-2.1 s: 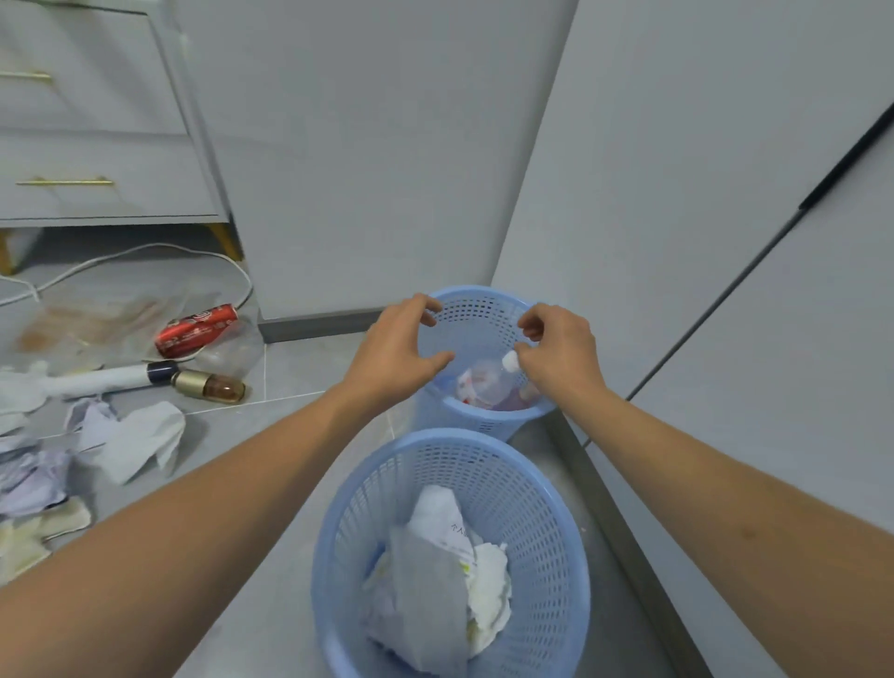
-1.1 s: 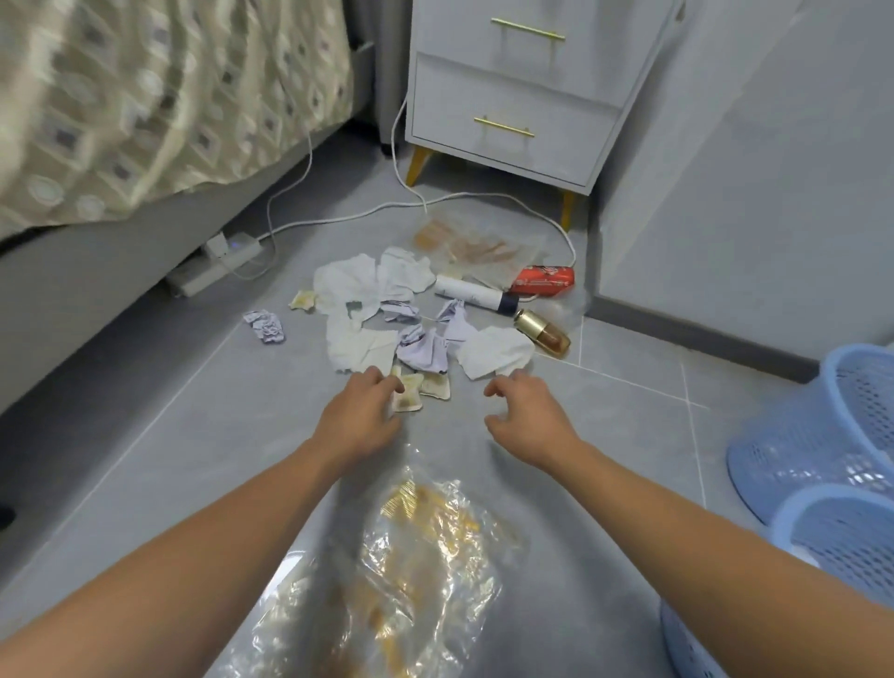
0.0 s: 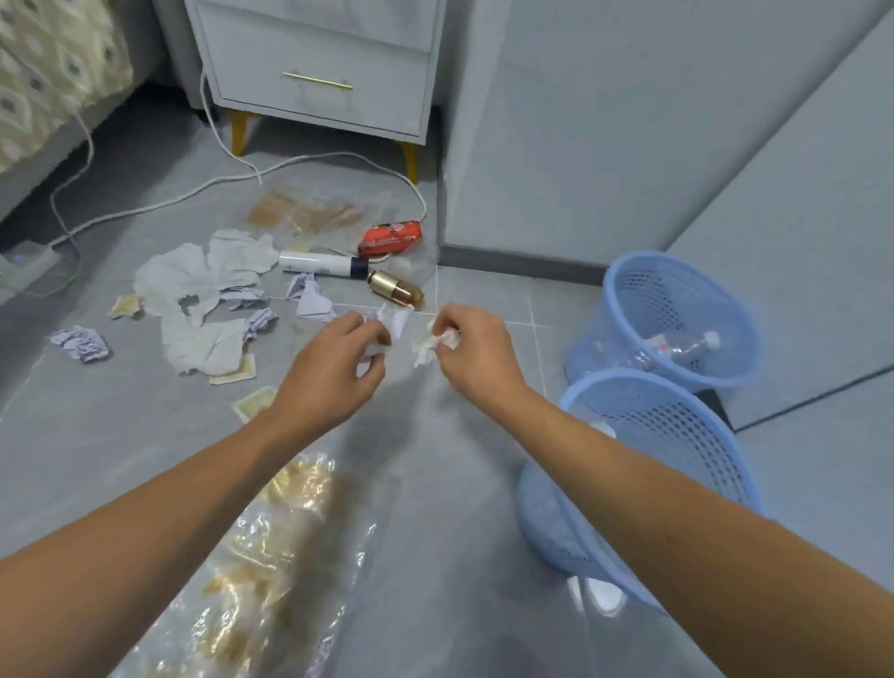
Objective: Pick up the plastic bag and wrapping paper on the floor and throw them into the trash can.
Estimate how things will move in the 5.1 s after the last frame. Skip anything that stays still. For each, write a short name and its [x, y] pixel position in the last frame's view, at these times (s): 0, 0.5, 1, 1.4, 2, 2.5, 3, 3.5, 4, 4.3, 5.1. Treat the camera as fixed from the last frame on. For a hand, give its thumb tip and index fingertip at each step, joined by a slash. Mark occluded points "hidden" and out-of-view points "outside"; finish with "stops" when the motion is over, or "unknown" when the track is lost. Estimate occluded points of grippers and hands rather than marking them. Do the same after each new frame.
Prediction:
large stained clear plastic bag: [265, 573] [265, 573] [265, 573] [265, 573] [243, 539] [223, 531] [231, 586] [260, 461] [282, 472] [381, 397] [605, 504]
small white tissue: [434, 345] [671, 460] [671, 514] [671, 514] [671, 514] [671, 514] [671, 514] [671, 514] [671, 514] [671, 514] hidden
crumpled lavender paper: [384, 331] [651, 441] [606, 499] [606, 499] [606, 499] [606, 499] [606, 499] [606, 499] [606, 499] hidden hidden
left hand: [382, 355]/[385, 343] [678, 475]/[676, 425] [366, 430]/[363, 413] [220, 514]/[207, 482] [168, 535]/[160, 525] [139, 519]/[142, 511] [184, 477]/[187, 431] [214, 478]/[227, 461] [220, 467]/[239, 442] [343, 384]/[348, 349] [582, 476]/[605, 441]
right hand: [445, 346]/[435, 336] [694, 495]/[690, 460] [435, 447]/[425, 436] [352, 545]/[370, 504] [322, 530]/[331, 515] [328, 475]/[304, 467] [276, 521]/[279, 507] [321, 447]/[299, 426] [315, 452]/[311, 428] [416, 393]/[417, 356] [653, 522]/[640, 464]

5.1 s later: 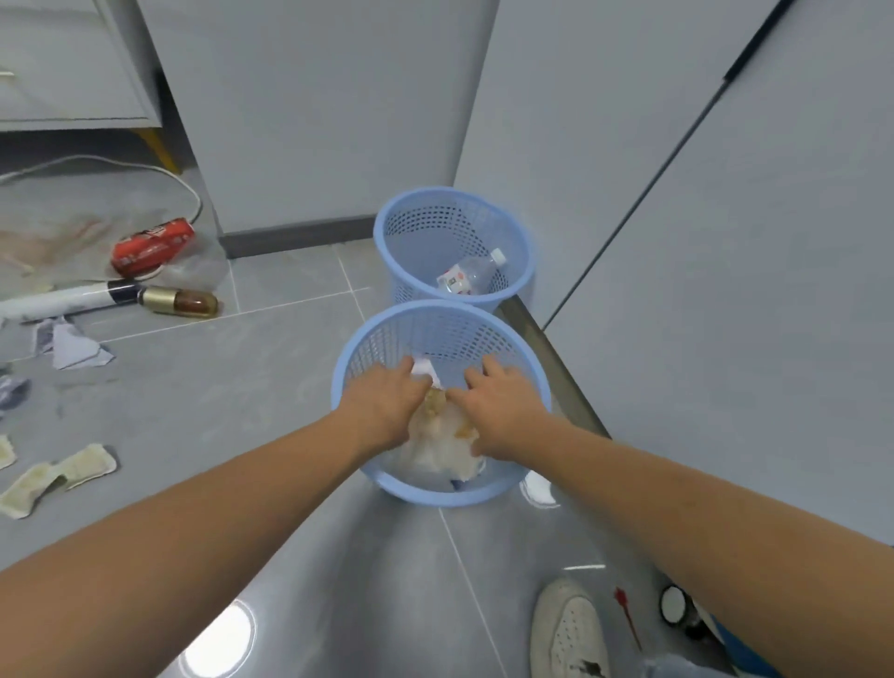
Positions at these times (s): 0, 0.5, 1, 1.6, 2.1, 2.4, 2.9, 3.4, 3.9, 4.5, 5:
large stained clear plastic bag: [439, 440] [427, 471] [437, 445] [459, 402] stops
pale yellow sachet: [28, 489] [28, 489] [28, 489] [28, 489] [28, 489] [28, 489] [30, 463] [300, 286] hidden hidden hidden
pale yellow sachet: [85, 464] [85, 464] [85, 464] [85, 464] [85, 464] [85, 464] [95, 447] [339, 316] hidden hidden hidden
left hand: [401, 426]/[418, 384] [406, 464]/[421, 406] [408, 403]/[409, 388] outside outside outside [11, 470]/[15, 456] [286, 289]/[294, 278] [338, 337]/[353, 311] outside outside
right hand: [473, 442]/[453, 394] [454, 446]/[436, 418] [474, 425]/[464, 413] outside outside [49, 452]/[53, 422] [102, 454]/[99, 448] [332, 311]/[331, 321] [382, 375]/[396, 347] outside outside

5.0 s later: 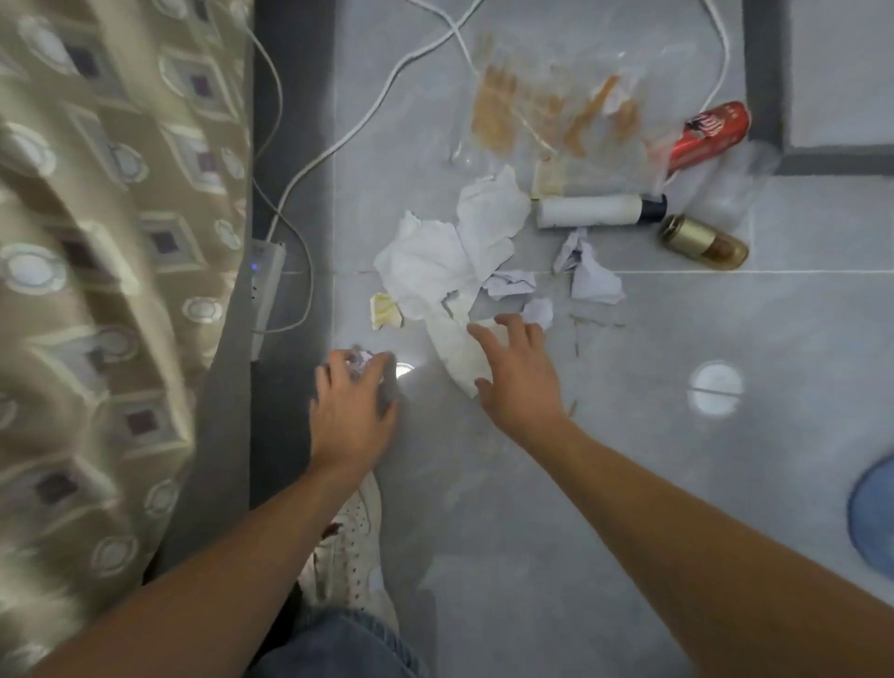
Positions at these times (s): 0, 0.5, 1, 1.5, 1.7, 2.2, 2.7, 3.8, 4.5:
crumpled printed paper ball: [360, 362] [398, 357] [711, 408] hidden hidden hidden hidden hidden hidden
large white tissue: [464, 350] [482, 335] [747, 397] outside outside outside outside stops
small folded lavender paper: [510, 284] [510, 284] [510, 284] [510, 284] [510, 284] [510, 284] [510, 284] [593, 334] outside
pointed lavender paper scrap: [588, 270] [588, 270] [588, 270] [588, 270] [588, 270] [588, 270] [588, 270] [651, 331] outside
left hand: [392, 401]/[389, 362] [412, 381]/[421, 374] [744, 436]/[778, 426] outside outside outside [776, 419]/[781, 385] [614, 339]/[606, 326] outside
right hand: [482, 385]/[477, 330] [529, 383]/[521, 379] [869, 472]/[877, 463] outside outside outside [860, 433]/[871, 398] [651, 342]/[654, 328] outside

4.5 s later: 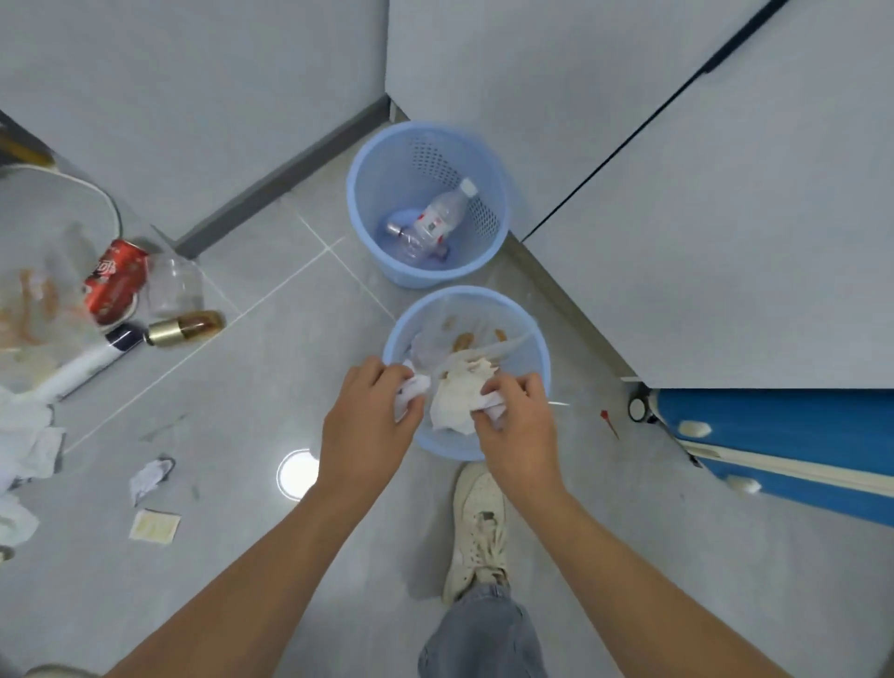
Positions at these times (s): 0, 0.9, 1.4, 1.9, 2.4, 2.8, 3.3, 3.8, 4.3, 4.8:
small crumpled paper and yellow sachet: [151, 478] [151, 478] [151, 478] [160, 501] [158, 501] [207, 464] [489, 401] hidden hidden hidden
white tissue with yellow scrap: [14, 520] [14, 520] [14, 520] [14, 520] outside [80, 513] [430, 350] stops
left hand: [419, 396]/[409, 381] [241, 432]/[226, 406] [51, 581]/[37, 563] [25, 518]/outside outside/[3, 547] [58, 566]/[62, 544] [415, 390]/[425, 378] [431, 375]/[420, 358] [138, 466]/[131, 455] outside
right hand: [479, 412]/[485, 396] [280, 434]/[285, 409] [115, 530]/[104, 505] [150, 543]/[130, 517] [140, 518]/[136, 522] [178, 483]/[170, 487] [480, 409]/[476, 407] [470, 421]/[471, 395] [200, 459]/[189, 447] [3, 501]/outside

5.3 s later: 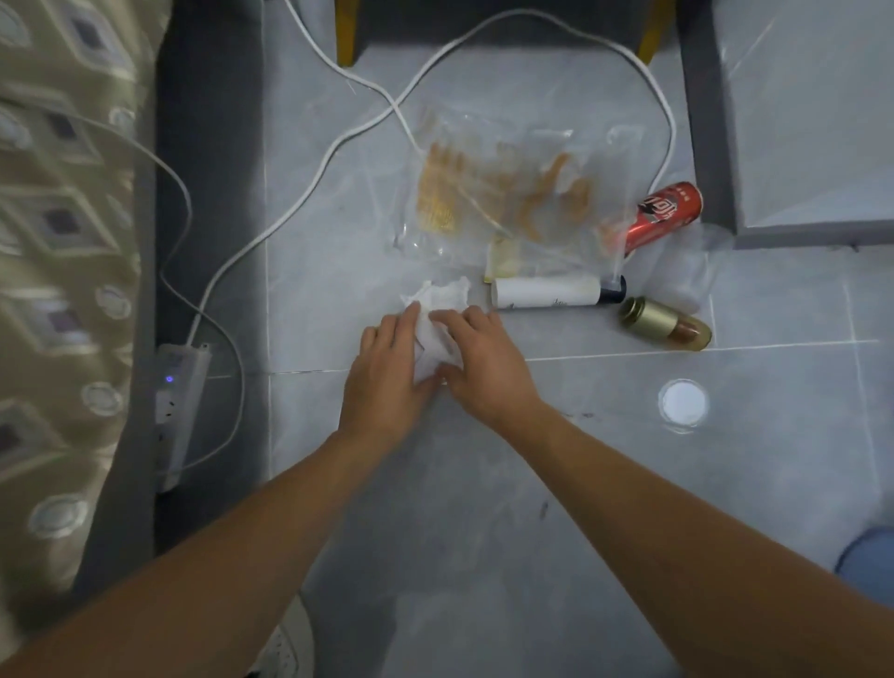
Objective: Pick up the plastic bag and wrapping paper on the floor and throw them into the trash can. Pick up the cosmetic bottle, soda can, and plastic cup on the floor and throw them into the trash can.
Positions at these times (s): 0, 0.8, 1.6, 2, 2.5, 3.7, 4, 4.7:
long crumpled lavender paper: [425, 356] [495, 398] outside outside stops
wrinkled white tissue: [444, 316] [635, 437] outside outside outside stops
white cosmetic bottle with dark cap: [557, 292] [557, 292] [557, 292] [557, 292] [557, 292] [580, 313] [891, 332] outside
gold and amber cosmetic bottle: [665, 324] [665, 324] [665, 324] [665, 324] [665, 324] [682, 338] outside outside
left hand: [442, 368]/[415, 306] [512, 449]/[508, 465] outside outside outside/[879, 542] [610, 318]/[615, 293] outside outside
right hand: [445, 371]/[437, 321] [665, 469]/[661, 474] outside outside outside [690, 364]/[685, 340] outside outside

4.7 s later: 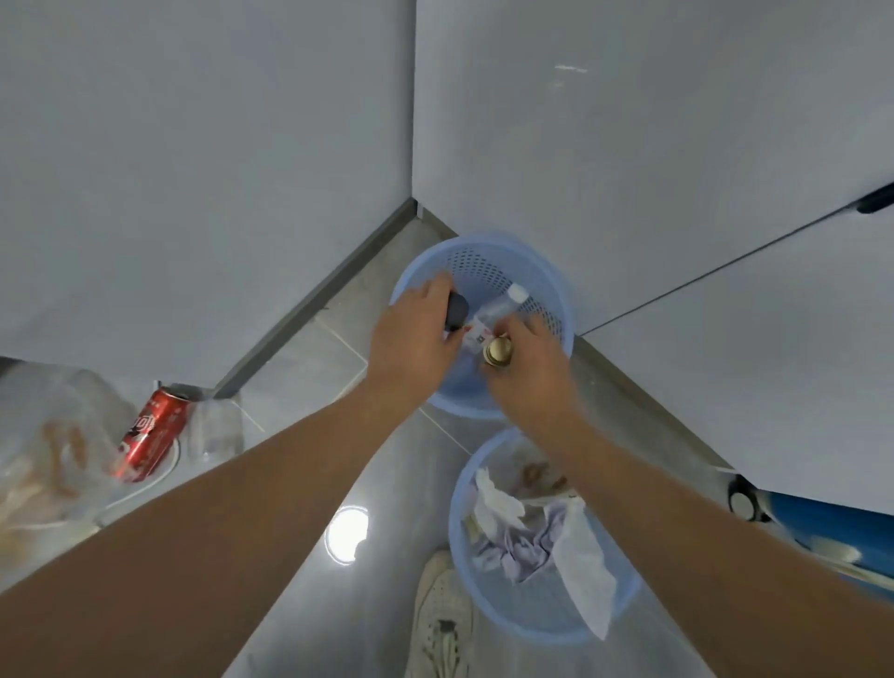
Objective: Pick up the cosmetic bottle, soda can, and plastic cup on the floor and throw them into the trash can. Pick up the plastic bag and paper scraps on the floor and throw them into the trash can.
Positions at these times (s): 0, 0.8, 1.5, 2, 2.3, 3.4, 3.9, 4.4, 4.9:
white cosmetic bottle with dark cap: [453, 313] [446, 336] [446, 336] [446, 336] [446, 336] hidden hidden hidden hidden
gold and amber cosmetic bottle: [497, 351] hidden hidden hidden [427, 412] [427, 412] [427, 412] hidden hidden
red soda can: [152, 435] [152, 435] [149, 417] [159, 415] [140, 466] [415, 323] [321, 364] hidden hidden
clear plastic cup: [214, 431] [214, 431] [214, 431] [204, 438] [239, 464] [447, 348] [349, 399] hidden hidden
left hand: [457, 327]/[446, 306] [323, 408]/[318, 385] [140, 444]/[122, 421] [172, 433]/[136, 408] [162, 483]/[117, 450] [415, 322]/[412, 279] [162, 523]/[167, 501] outside outside
right hand: [495, 360]/[499, 350] [368, 395]/[371, 379] [175, 470]/[207, 433] [192, 470]/[228, 430] [231, 490]/[257, 434] [452, 363]/[463, 330] [195, 474]/[187, 472] [73, 506]/[126, 465] [131, 468]/[113, 457]

